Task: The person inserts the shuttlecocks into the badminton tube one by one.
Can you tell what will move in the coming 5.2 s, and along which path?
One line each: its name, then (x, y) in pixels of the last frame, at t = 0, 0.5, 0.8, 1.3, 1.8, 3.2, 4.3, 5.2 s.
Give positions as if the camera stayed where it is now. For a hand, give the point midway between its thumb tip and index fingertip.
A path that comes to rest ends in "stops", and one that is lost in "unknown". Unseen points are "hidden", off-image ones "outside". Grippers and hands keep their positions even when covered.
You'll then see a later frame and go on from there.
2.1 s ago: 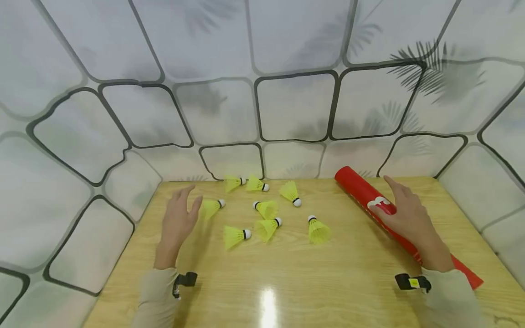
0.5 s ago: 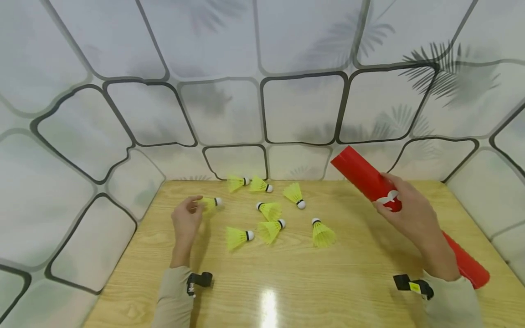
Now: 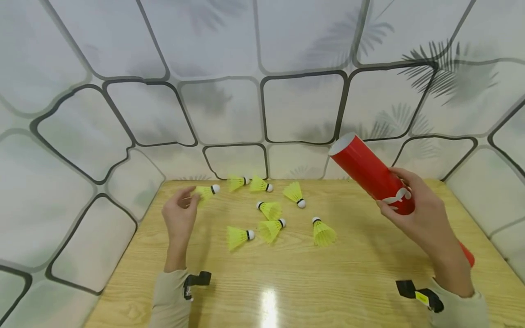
red badminton tube: (396, 199) (393, 199) (397, 200) (395, 203) (388, 204) (391, 204) (391, 204) (410, 199)
yellow shuttlecock: (207, 191) (215, 179) (234, 164) (273, 150) (308, 151) (336, 153) (340, 155) hidden
left hand: (197, 191) (204, 180) (223, 166) (262, 149) (298, 152) (333, 169) (332, 171) (324, 227)
right hand: (384, 187) (385, 192) (392, 193) (387, 195) (383, 198) (381, 201) (383, 200) (406, 192)

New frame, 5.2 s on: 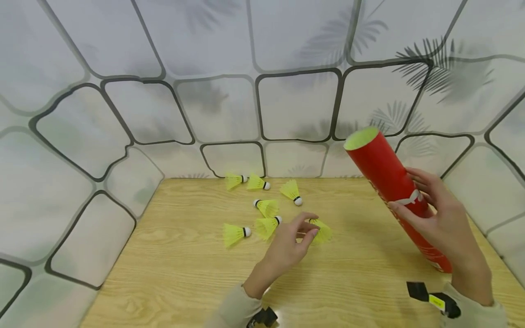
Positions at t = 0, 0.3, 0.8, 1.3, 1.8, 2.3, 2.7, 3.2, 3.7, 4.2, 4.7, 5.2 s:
red badminton tube: (404, 197) (406, 198) (410, 198) (402, 198) (389, 200) (379, 203) (372, 208) (364, 210) (363, 210) (365, 211) (366, 210) (372, 207)
yellow shuttlecock: (321, 230) (320, 229) (309, 224) (300, 216) (281, 189) (275, 172) (285, 173) (296, 178) (296, 178) (300, 178) (302, 177) hidden
left hand: (318, 224) (323, 230) (309, 222) (296, 212) (273, 189) (266, 174) (275, 175) (292, 184) (296, 189) (299, 188) (298, 188) (270, 193)
right hand: (399, 189) (402, 189) (406, 190) (397, 191) (383, 194) (369, 199) (359, 204) (349, 208) (347, 209) (350, 209) (351, 208) (359, 204)

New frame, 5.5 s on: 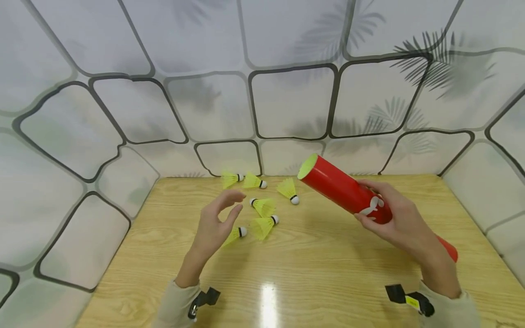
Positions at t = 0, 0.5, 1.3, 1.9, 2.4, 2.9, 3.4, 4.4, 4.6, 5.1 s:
red badminton tube: (369, 204) (371, 200) (372, 200) (373, 201) (373, 203) (365, 199) (360, 201) (347, 209) stops
yellow shuttlecock: (235, 234) (235, 234) (232, 239) (225, 222) (229, 207) (224, 181) (230, 170) (262, 179) stops
left hand: (244, 201) (220, 219) (232, 233) (227, 212) (231, 194) (237, 175) (246, 168) (275, 181) stops
right hand: (357, 200) (360, 194) (361, 194) (361, 196) (362, 197) (353, 195) (348, 196) (331, 205) stops

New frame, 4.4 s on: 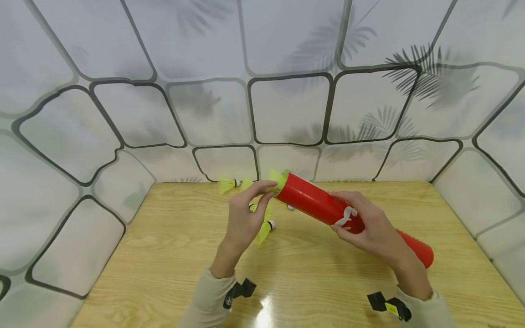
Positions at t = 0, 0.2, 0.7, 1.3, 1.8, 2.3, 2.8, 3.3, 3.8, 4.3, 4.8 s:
red badminton tube: (349, 215) (349, 216) (348, 216) (350, 217) (353, 214) (361, 210) (364, 207) (365, 206) (366, 207) (365, 212) (360, 213)
yellow shuttlecock: (265, 231) (265, 231) (265, 231) (265, 231) (265, 231) (265, 231) (262, 230) (262, 227) (256, 218) (253, 192) (252, 173)
left hand: (276, 189) (277, 190) (280, 189) (283, 191) (273, 197) (251, 216) (260, 224) (265, 226) (256, 215) (252, 193) (250, 177)
right hand: (332, 212) (332, 212) (331, 213) (332, 213) (338, 211) (347, 207) (351, 201) (354, 201) (355, 203) (352, 206) (348, 210)

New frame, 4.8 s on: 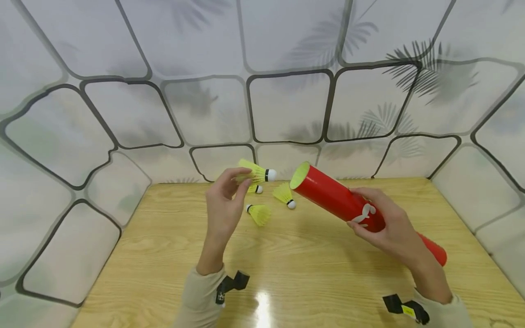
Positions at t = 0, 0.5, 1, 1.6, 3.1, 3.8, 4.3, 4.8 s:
red badminton tube: (363, 211) (359, 215) (354, 218) (355, 219) (376, 209) (374, 209) (372, 211) (366, 212)
yellow shuttlecock: (256, 173) (276, 180) (285, 186) (288, 183) hidden hidden hidden hidden
yellow shuttlecock: (258, 213) (258, 213) (258, 213) hidden (258, 208) (235, 199) (241, 185) (249, 183)
left hand: (252, 177) (267, 183) (283, 193) (288, 192) (267, 204) (238, 199) (236, 185) (244, 183)
right hand: (351, 208) (345, 211) (338, 216) (338, 215) (362, 205) (360, 205) (357, 206) (351, 209)

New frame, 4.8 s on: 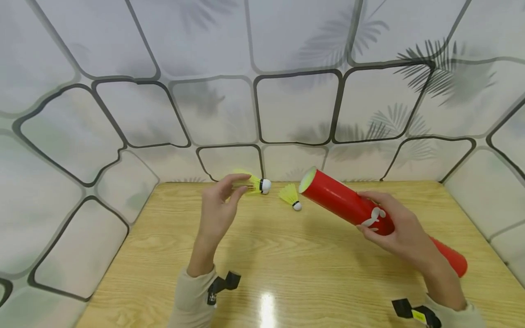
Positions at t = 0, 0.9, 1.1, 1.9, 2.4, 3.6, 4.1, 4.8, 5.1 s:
red badminton tube: (374, 216) (361, 222) (360, 222) (358, 222) (360, 222) (381, 214) (393, 212) (389, 213) (384, 213)
yellow shuttlecock: (254, 183) (278, 187) (281, 190) (286, 189) hidden hidden hidden hidden hidden
yellow shuttlecock: (291, 197) (291, 197) (291, 197) (291, 197) (291, 197) (291, 197) (294, 200) (289, 196) (283, 190)
left hand: (250, 184) (273, 189) (277, 191) (287, 197) (292, 195) (285, 188) (294, 197) (287, 194) (279, 187)
right hand: (359, 212) (344, 218) (343, 218) (340, 219) (342, 219) (366, 211) (378, 208) (375, 209) (371, 209)

